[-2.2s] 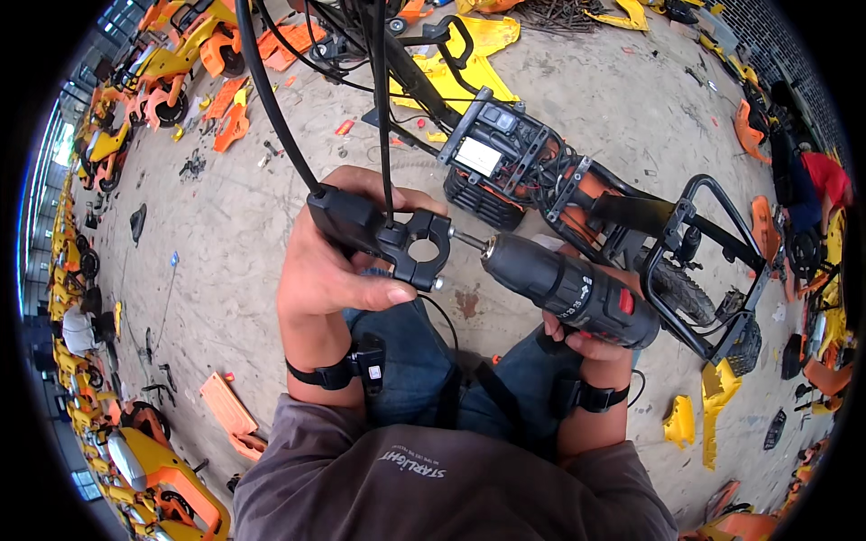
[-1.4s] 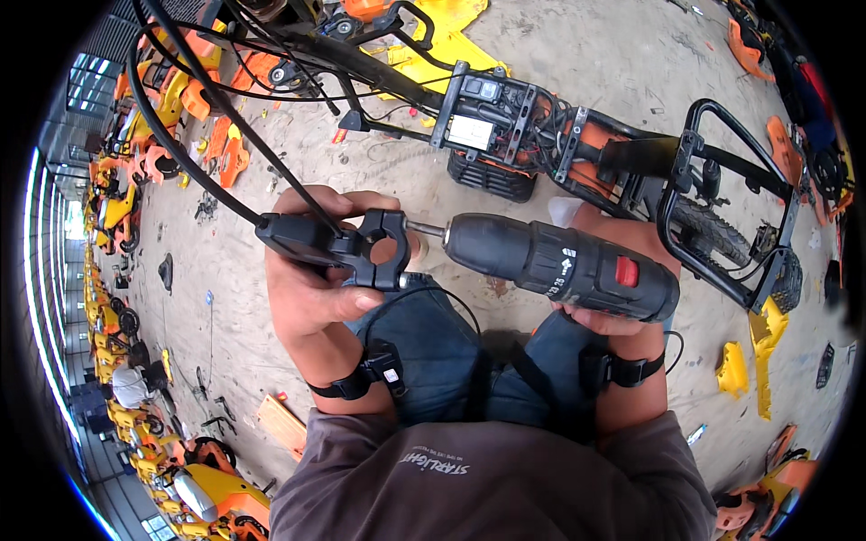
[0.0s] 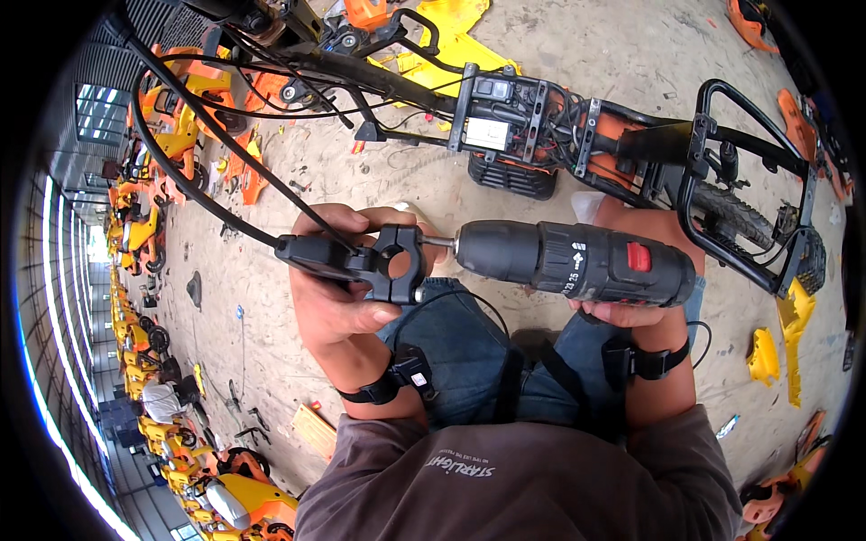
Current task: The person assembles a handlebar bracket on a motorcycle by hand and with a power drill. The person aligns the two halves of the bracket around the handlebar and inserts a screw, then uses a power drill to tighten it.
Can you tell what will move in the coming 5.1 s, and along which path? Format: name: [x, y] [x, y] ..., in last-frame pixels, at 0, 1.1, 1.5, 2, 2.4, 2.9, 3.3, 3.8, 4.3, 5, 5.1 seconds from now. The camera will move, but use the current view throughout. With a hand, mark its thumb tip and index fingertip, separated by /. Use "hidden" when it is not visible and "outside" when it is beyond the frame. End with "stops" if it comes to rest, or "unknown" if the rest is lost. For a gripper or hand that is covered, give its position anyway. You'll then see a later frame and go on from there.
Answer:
black handlebar bracket with cables: [355, 261] [391, 254] [353, 246] [368, 240] [374, 245] stops
black cordless power drill: [574, 262] [619, 286] [620, 262] [615, 245] [611, 248] [629, 245] [618, 246] [595, 269] [601, 270] [611, 267] [612, 266]
left hand: [397, 329]/[354, 217] [426, 314]/[395, 210] [404, 288]/[352, 199] [413, 289]/[369, 198] [415, 298]/[371, 198] [415, 301]/[372, 201] [415, 299]/[372, 198] [409, 308]/[371, 207] [414, 307]/[371, 206] stops
right hand: [595, 314]/[587, 272] [642, 300]/[640, 249] [609, 270]/[613, 236] [624, 293]/[615, 223] [622, 297]/[612, 234] [625, 299]/[609, 223] [622, 296]/[615, 221] [612, 316]/[587, 260] [611, 314]/[591, 258] [605, 304]/[602, 253] [599, 296]/[601, 255]

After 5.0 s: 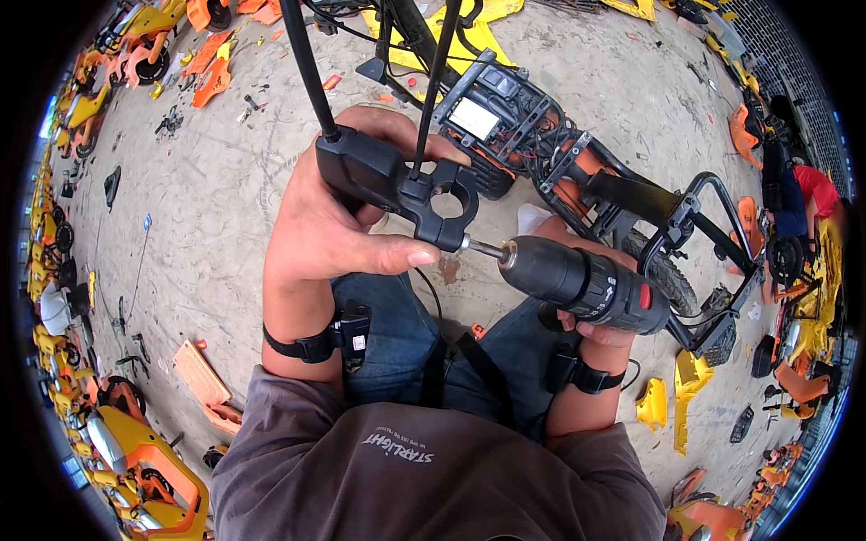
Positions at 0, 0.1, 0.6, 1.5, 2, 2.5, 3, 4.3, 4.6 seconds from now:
right hand: [571, 315]/[578, 269] [568, 306]/[575, 270] [568, 316]/[574, 278] [563, 308]/[574, 270] [562, 307]/[572, 268] [561, 305]/[570, 267] [558, 306]/[568, 264] stops

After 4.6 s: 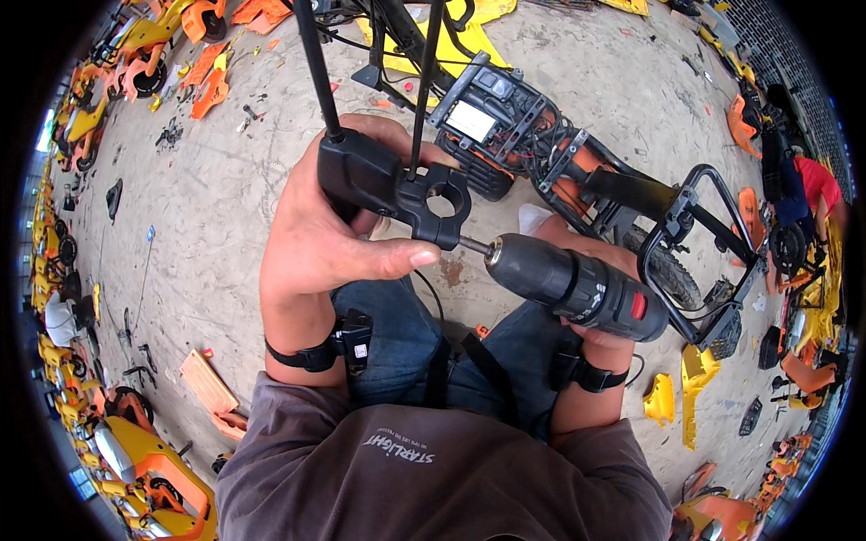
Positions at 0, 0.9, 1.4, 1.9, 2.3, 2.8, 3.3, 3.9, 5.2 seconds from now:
black handlebar bracket with cables: [395, 187] [401, 185] [366, 152] [437, 222] [451, 227] [401, 193] [390, 181] [404, 181] [344, 169]
black cordless power drill: [576, 287] [575, 296] [526, 296] [638, 216] [609, 204] [619, 222] [579, 242] [576, 242] [583, 235]
left hand: [429, 267]/[398, 141] [433, 262]/[398, 134] [409, 211]/[378, 117] [369, 260]/[444, 183] [366, 227]/[456, 191] [376, 212]/[409, 164] [389, 206]/[389, 158] [418, 201]/[405, 157] [350, 188]/[350, 144]
right hand: [554, 301]/[567, 263] [550, 294]/[569, 274] [552, 294]/[544, 259] [620, 263]/[613, 205] [598, 240]/[595, 197] [611, 276]/[592, 214] [578, 299]/[561, 225] [576, 298]/[565, 226] [593, 295]/[601, 228]

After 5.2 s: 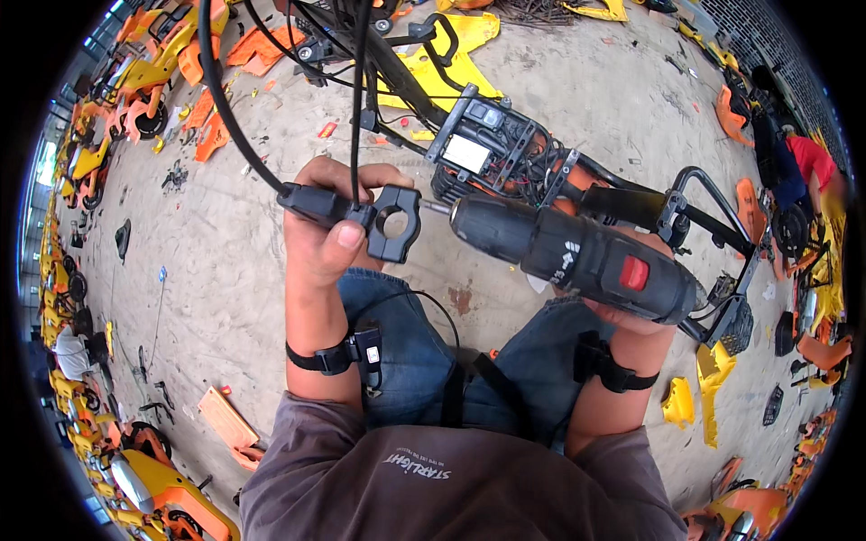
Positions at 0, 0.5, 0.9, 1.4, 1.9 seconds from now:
black handlebar bracket with cables: [353, 216] [335, 208] [344, 209] [359, 216] [368, 206]
black cordless power drill: [571, 254] [549, 226] [545, 235] [553, 247] [569, 224]
left hand: [359, 234]/[356, 193] [336, 222]/[338, 187] [346, 228]/[343, 187] [355, 238]/[359, 193] [322, 232]/[361, 157]
right hand: [586, 308]/[587, 246] [568, 287]/[552, 221] [561, 298]/[541, 222] [566, 304]/[544, 231] [584, 293]/[562, 239]

